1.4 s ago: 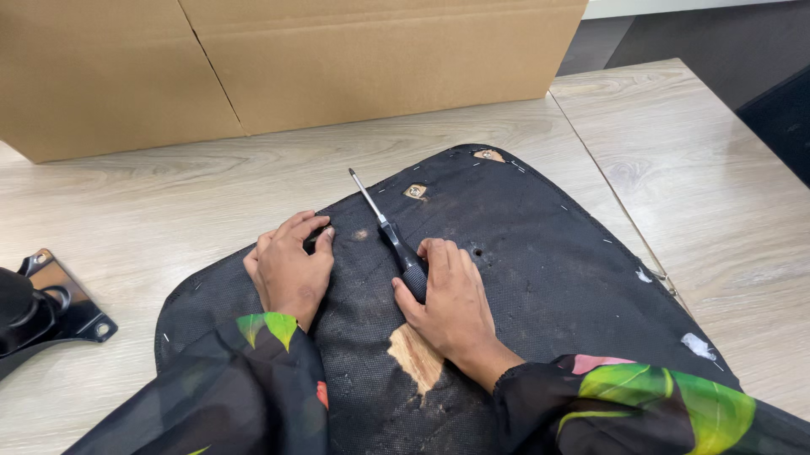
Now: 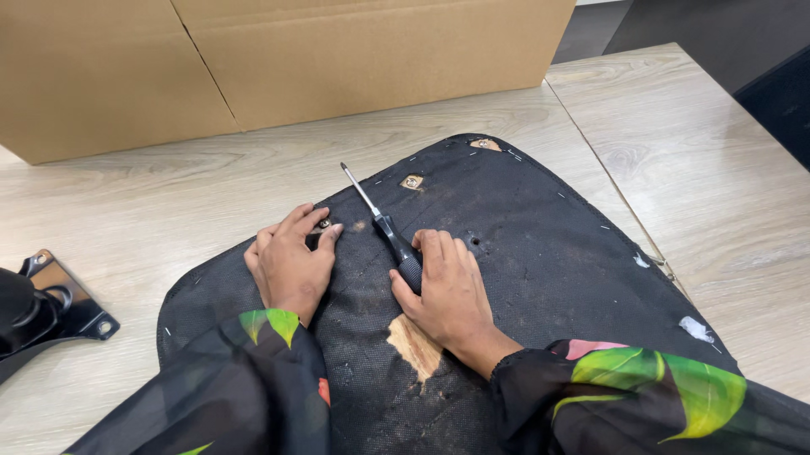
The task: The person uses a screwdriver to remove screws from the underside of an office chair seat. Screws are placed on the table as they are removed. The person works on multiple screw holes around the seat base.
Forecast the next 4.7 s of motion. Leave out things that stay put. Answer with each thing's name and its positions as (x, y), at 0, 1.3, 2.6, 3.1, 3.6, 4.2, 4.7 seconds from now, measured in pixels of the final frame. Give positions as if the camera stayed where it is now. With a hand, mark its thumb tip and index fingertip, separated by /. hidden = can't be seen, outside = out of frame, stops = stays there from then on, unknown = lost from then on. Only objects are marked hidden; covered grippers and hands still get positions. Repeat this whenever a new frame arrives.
left hand: (340, 227)/(326, 213) (331, 216)/(318, 222) (325, 221)/(323, 216) (329, 216)/(325, 210) (329, 218)/(326, 212) (329, 218)/(323, 218) (334, 212)/(322, 218)

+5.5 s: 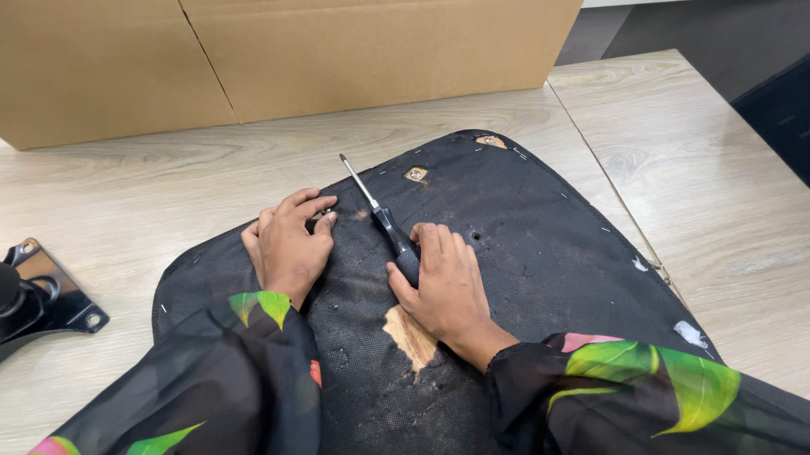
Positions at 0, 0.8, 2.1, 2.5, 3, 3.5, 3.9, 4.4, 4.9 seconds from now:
silver screw: (327, 211) hidden hidden hidden hidden (308, 203) (357, 217) (428, 238) (558, 248)
left hand: (337, 216)/(334, 203) (332, 201)/(319, 207) (324, 202)/(313, 208) (325, 202)/(319, 207) (317, 193)/(300, 205) (300, 188)/(283, 201) (305, 197)/(296, 208) (425, 244)/(421, 230) (577, 256)/(579, 233)
right hand: (390, 267)/(413, 237) (389, 267)/(412, 239) (387, 268)/(410, 239) (385, 268)/(408, 239) (386, 269)/(409, 240) (388, 268)/(410, 239) (387, 276)/(413, 241) (443, 233)/(447, 235) (614, 240)/(610, 233)

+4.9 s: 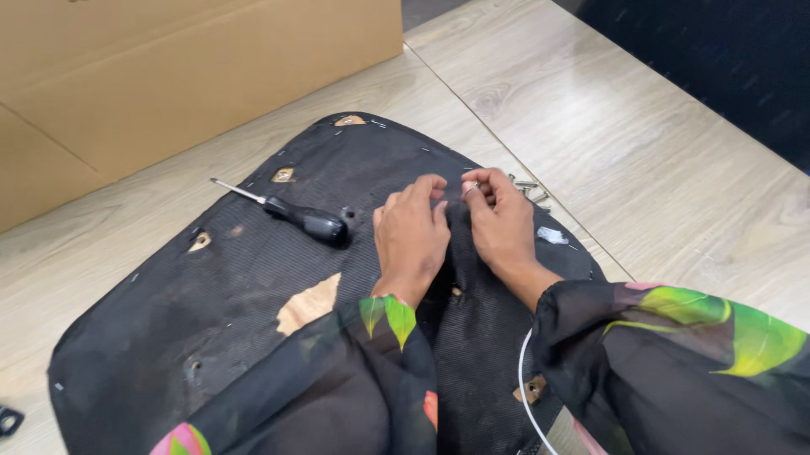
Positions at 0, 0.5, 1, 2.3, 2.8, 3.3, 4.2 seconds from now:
black-handled screwdriver: (283, 210) (283, 210) (283, 210) (301, 204) (344, 216) (387, 236) (352, 182)
black office chair seat: (335, 303) (335, 303) (335, 303) (308, 324) (330, 343) (355, 368) (340, 356)
silver screw: (430, 205) (533, 186) (542, 200) hidden hidden hidden hidden
left hand: (444, 207)/(441, 187) (523, 197)/(506, 182) (519, 207)/(506, 189) (244, 215)/(199, 201) (286, 228)/(241, 215) (353, 249)/(334, 213) (359, 246)/(323, 216)
right hand: (469, 184)/(468, 179) (534, 193)/(539, 183) (532, 208)/(541, 201) (320, 224)/(333, 205) (359, 243)/(375, 227) (399, 267)/(418, 240) (336, 157)/(367, 155)

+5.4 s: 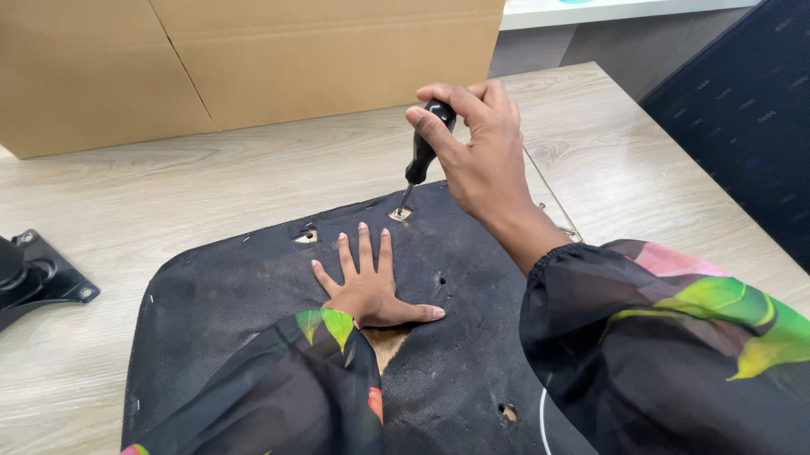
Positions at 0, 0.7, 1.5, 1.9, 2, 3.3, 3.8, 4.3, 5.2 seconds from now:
right hand: (411, 117)/(422, 100) (402, 117)/(409, 113) (428, 93)/(413, 82) (416, 100)/(412, 91) (413, 101)/(413, 96) (431, 102)/(422, 79) (432, 107)/(412, 84) (404, 109)/(406, 91) (410, 103)/(423, 86)

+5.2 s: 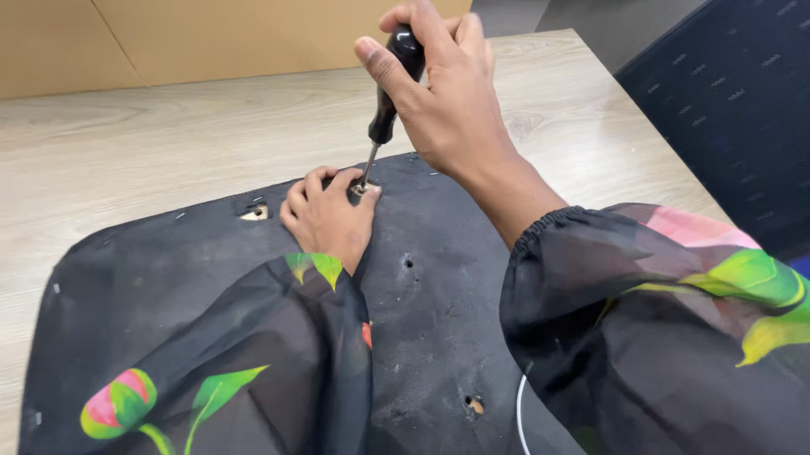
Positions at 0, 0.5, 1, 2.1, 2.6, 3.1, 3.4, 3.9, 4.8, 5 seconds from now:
black-handled screwdriver: (386, 114) (361, 106) (358, 104) (360, 104) (364, 103) (362, 102) (359, 103) (354, 107) (366, 105) (367, 105)
right hand: (371, 54)/(387, 35) (350, 22)/(362, 53) (348, 10)/(331, 14) (325, 36)/(341, 7) (348, 23)/(360, 35) (362, 24)/(355, 39) (358, 20)/(364, 31) (350, 29)/(349, 44) (364, 34)/(369, 42) (382, 25)/(393, 62)

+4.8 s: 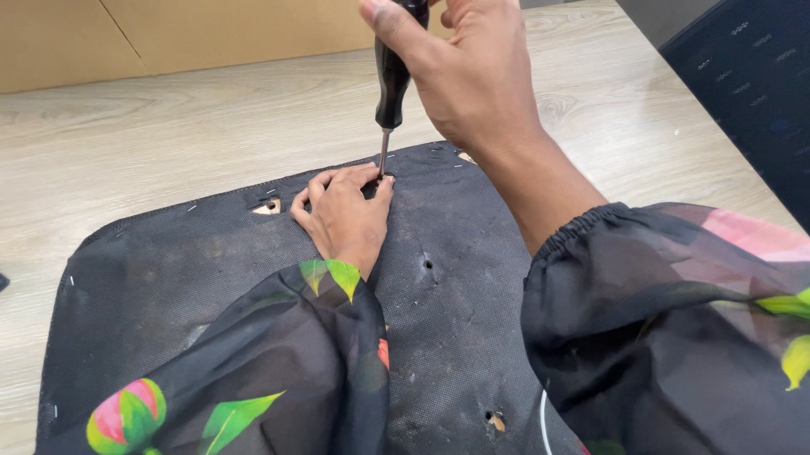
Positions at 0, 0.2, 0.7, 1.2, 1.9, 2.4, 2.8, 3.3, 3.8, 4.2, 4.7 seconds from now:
right hand: (391, 15)/(395, 23) (409, 4)/(420, 46) outside/(419, 47) outside/(386, 23) outside (367, 8)/outside outside outside (390, 4)/outside (389, 3)/outside (383, 5)/outside

